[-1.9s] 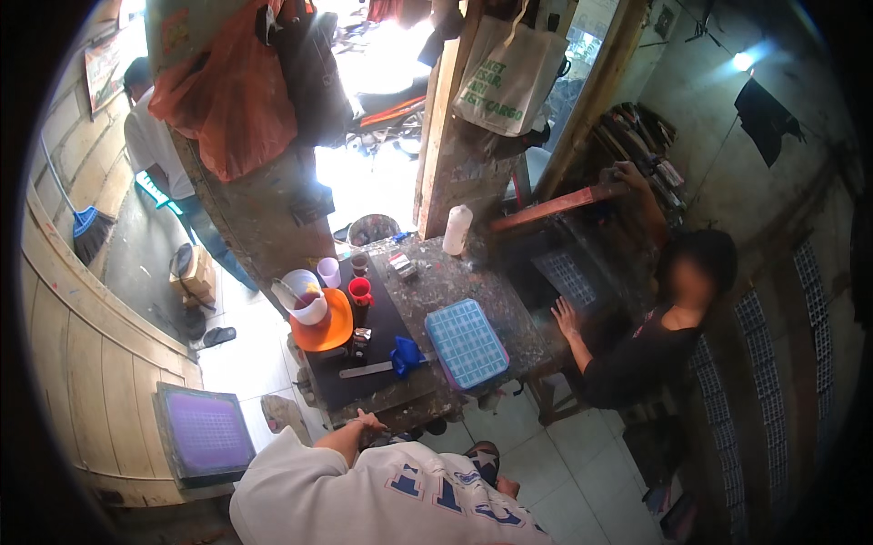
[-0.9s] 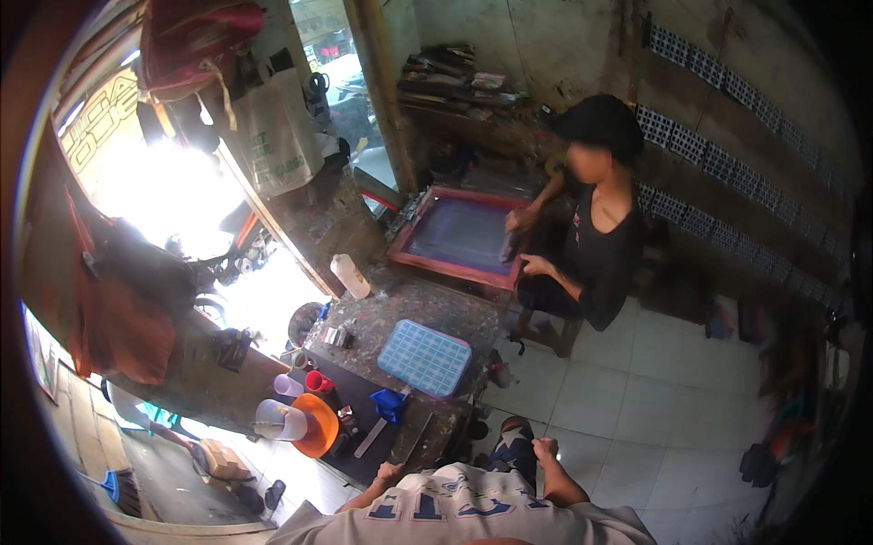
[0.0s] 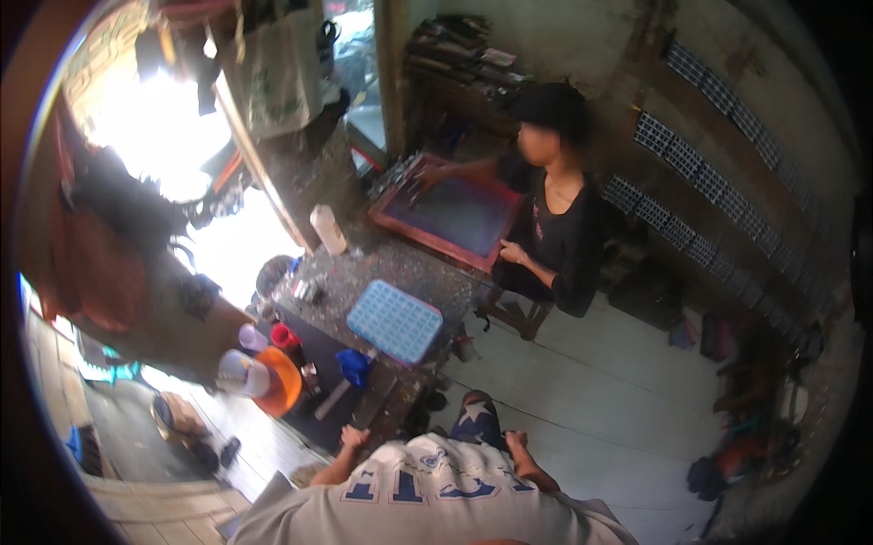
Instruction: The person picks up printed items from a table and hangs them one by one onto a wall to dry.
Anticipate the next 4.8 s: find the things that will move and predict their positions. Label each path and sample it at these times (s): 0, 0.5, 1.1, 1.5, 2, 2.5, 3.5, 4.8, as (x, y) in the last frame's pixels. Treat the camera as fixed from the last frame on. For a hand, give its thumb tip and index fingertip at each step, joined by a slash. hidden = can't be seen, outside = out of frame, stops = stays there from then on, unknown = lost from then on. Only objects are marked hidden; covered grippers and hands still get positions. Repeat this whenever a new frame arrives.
black sheet with white plaid print: hidden hidden hidden (408, 313) (408, 313) (408, 313) (385, 295) (352, 376)
left hand: (371, 432)/(349, 426) (385, 435)/(368, 437) (387, 433)/(373, 433) (391, 430)/(376, 431) (383, 432)/(380, 440) (427, 503)/(434, 509) (407, 368)/(407, 362) unknown
right hand: (504, 432)/(509, 434) (506, 415)/(506, 417) (508, 423)/(508, 425) (509, 422)/(510, 424) (507, 395)/(506, 398) (452, 363)/(454, 367) (382, 303)/(381, 305) (410, 328)/(395, 340)

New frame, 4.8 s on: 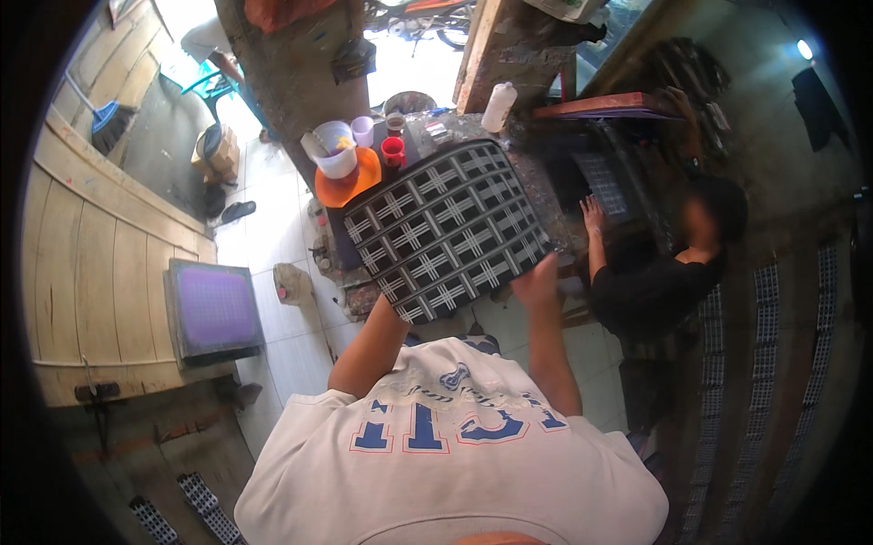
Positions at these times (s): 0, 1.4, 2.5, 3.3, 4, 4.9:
black sheet with white plaid print: (447, 229) (484, 226) (481, 233) (477, 238) (428, 235) (371, 318)
right hand: (540, 232)/(523, 229) (553, 233)/(550, 225) (546, 228)/(542, 223) (539, 230)/(535, 226) (536, 240)/(529, 239) (445, 201)/(435, 202)

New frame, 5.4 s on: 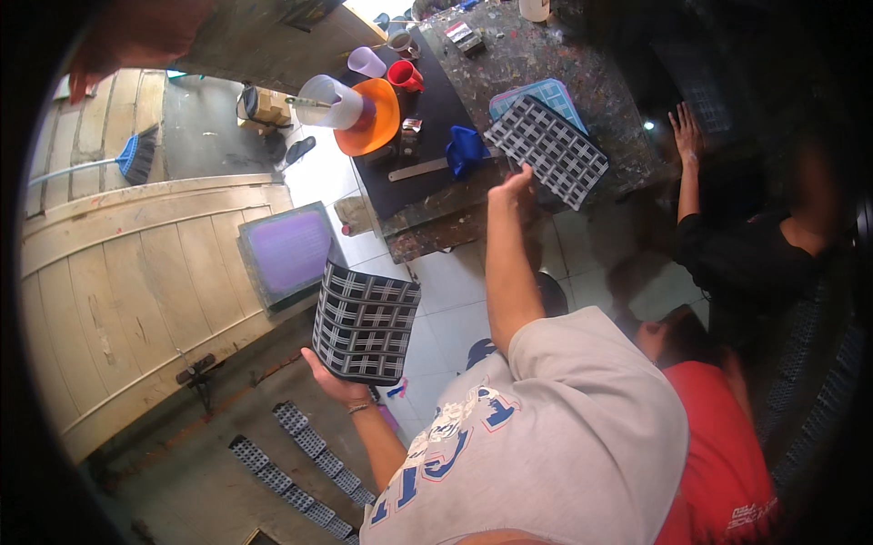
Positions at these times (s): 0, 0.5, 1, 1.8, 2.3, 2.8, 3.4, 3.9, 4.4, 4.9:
black sheet with white plaid print: (364, 324) (374, 363) (401, 418) (429, 430) (423, 452) (407, 465) (396, 461) (389, 458) (389, 463) (376, 469)
black sheet with white plaid print: (547, 150) (431, 236) (321, 428) (353, 421) (354, 439) (314, 501) (305, 497) stops
left hand: (308, 352)/(326, 324) (330, 435)/(333, 415) (393, 478)/(384, 467) (434, 463)/(422, 459) (428, 484)/(417, 480) (410, 496)/(401, 492) (395, 493)/(386, 488) (388, 491)/(379, 486) (386, 494)/(378, 489) (377, 506)/(368, 500)
right hand: (525, 164)/(523, 167) (437, 238)/(446, 235) (320, 407)/(321, 405) (337, 414)/(336, 415) (342, 437)/(341, 435) (304, 496)/(302, 495) (293, 494)/(292, 493) (293, 493)/(291, 492) (290, 490)/(289, 489) (338, 490)/(337, 489)

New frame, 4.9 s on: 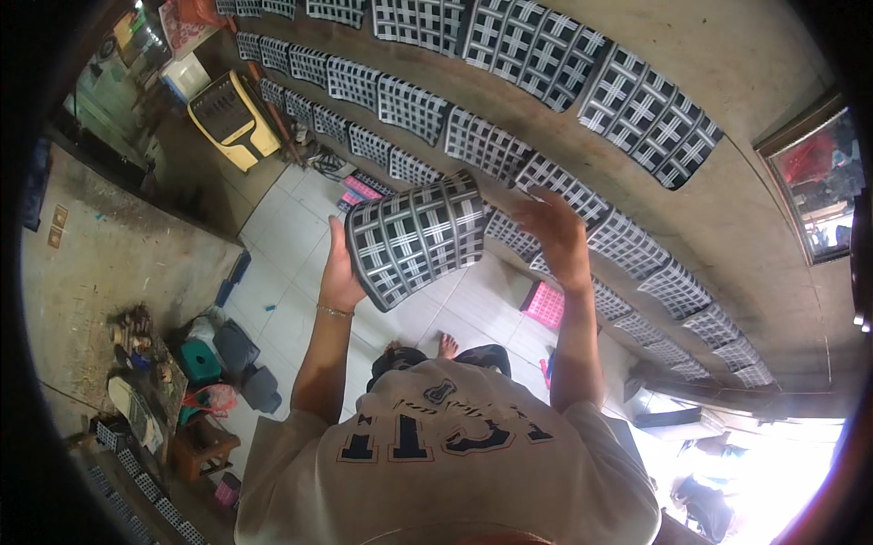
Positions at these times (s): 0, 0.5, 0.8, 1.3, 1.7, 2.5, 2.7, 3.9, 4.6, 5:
black sheet with white plaid print: (416, 240) (393, 260) (405, 258) (580, 269) (746, 194) (692, 180) (691, 181) (721, 192) hidden hidden
left hand: (332, 219)/(380, 211) (303, 216)/(348, 217) (319, 201)/(364, 209) (365, 234)/(391, 248) (392, 247)/(415, 259) (405, 274)/(429, 284) (409, 275)/(432, 285) (356, 339)/(362, 345) (298, 427)/(308, 430) (324, 425)/(325, 430)
right hand: (539, 209)/(535, 196) (436, 247)/(433, 227) (445, 256)/(445, 249) (678, 297)/(676, 288) (818, 253)/(815, 242) (778, 208)/(770, 196) (776, 211)/(773, 195) (501, 283)/(500, 280) (401, 298)/(403, 299) (322, 294)/(328, 289)

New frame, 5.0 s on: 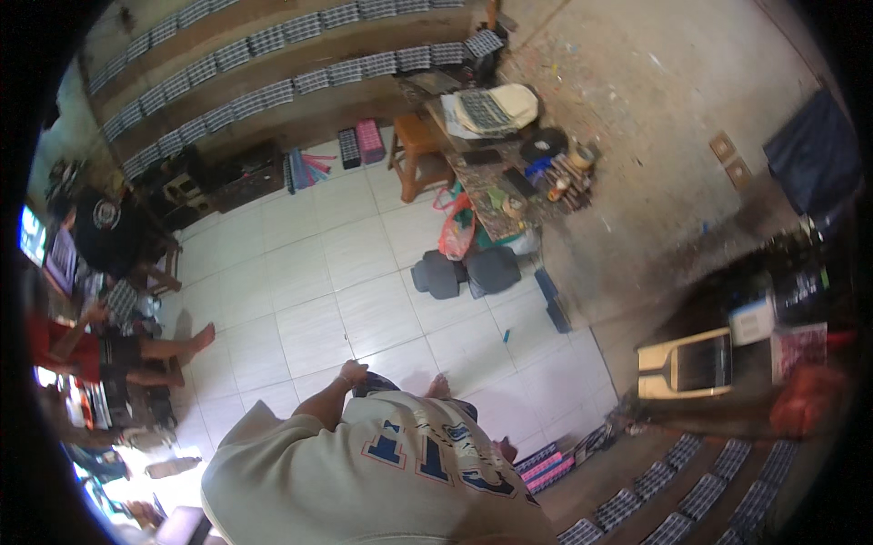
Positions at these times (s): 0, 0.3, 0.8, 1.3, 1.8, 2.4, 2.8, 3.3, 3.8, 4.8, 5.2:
left hand: (368, 376)/(363, 371) (370, 366)/(365, 365) (379, 360)/(370, 363) (337, 315)/(333, 315) (313, 294)/(311, 300) (262, 212)/(269, 219) (255, 236)/(262, 243) (177, 190)/(181, 193) (196, 188)/(202, 192) (193, 189)/(198, 194) (187, 184)/(193, 188)
right hand: (486, 440)/(487, 443) (558, 340)/(551, 342) (489, 347)/(486, 344) (457, 270)/(459, 276) (408, 225)/(410, 229) (369, 142)/(369, 147) (295, 120)/(296, 124) (228, 111)/(234, 112) (192, 87)/(195, 86) (191, 92)/(192, 94) (190, 93)/(191, 94)

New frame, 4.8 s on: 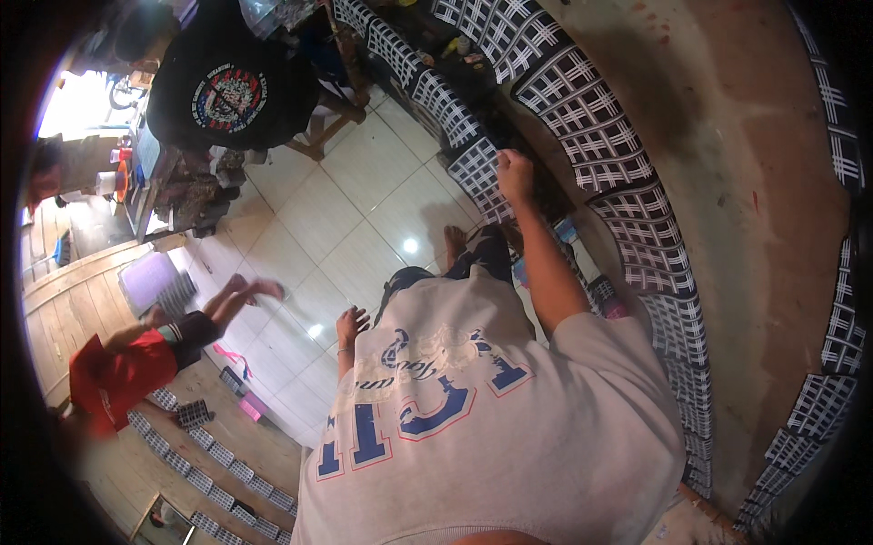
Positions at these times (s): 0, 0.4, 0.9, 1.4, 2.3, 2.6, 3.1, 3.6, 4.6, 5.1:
left hand: (353, 306)/(356, 305) (349, 300)/(354, 300) (345, 303)/(351, 303) (303, 313)/(309, 313) (213, 295)/(220, 295) (189, 271)/(194, 271) (155, 241)/(160, 241) (159, 227)/(163, 229) (160, 230)/(164, 232) (154, 240)/(159, 241)
right hand: (501, 154)/(501, 153) (497, 156)/(498, 153) (494, 162)/(501, 153) (446, 160)/(458, 143) (244, 211)/(250, 206) (215, 207)/(222, 202) (203, 224)/(208, 222) (190, 225)/(192, 227) (185, 221)/(188, 223) (176, 211)/(178, 214)

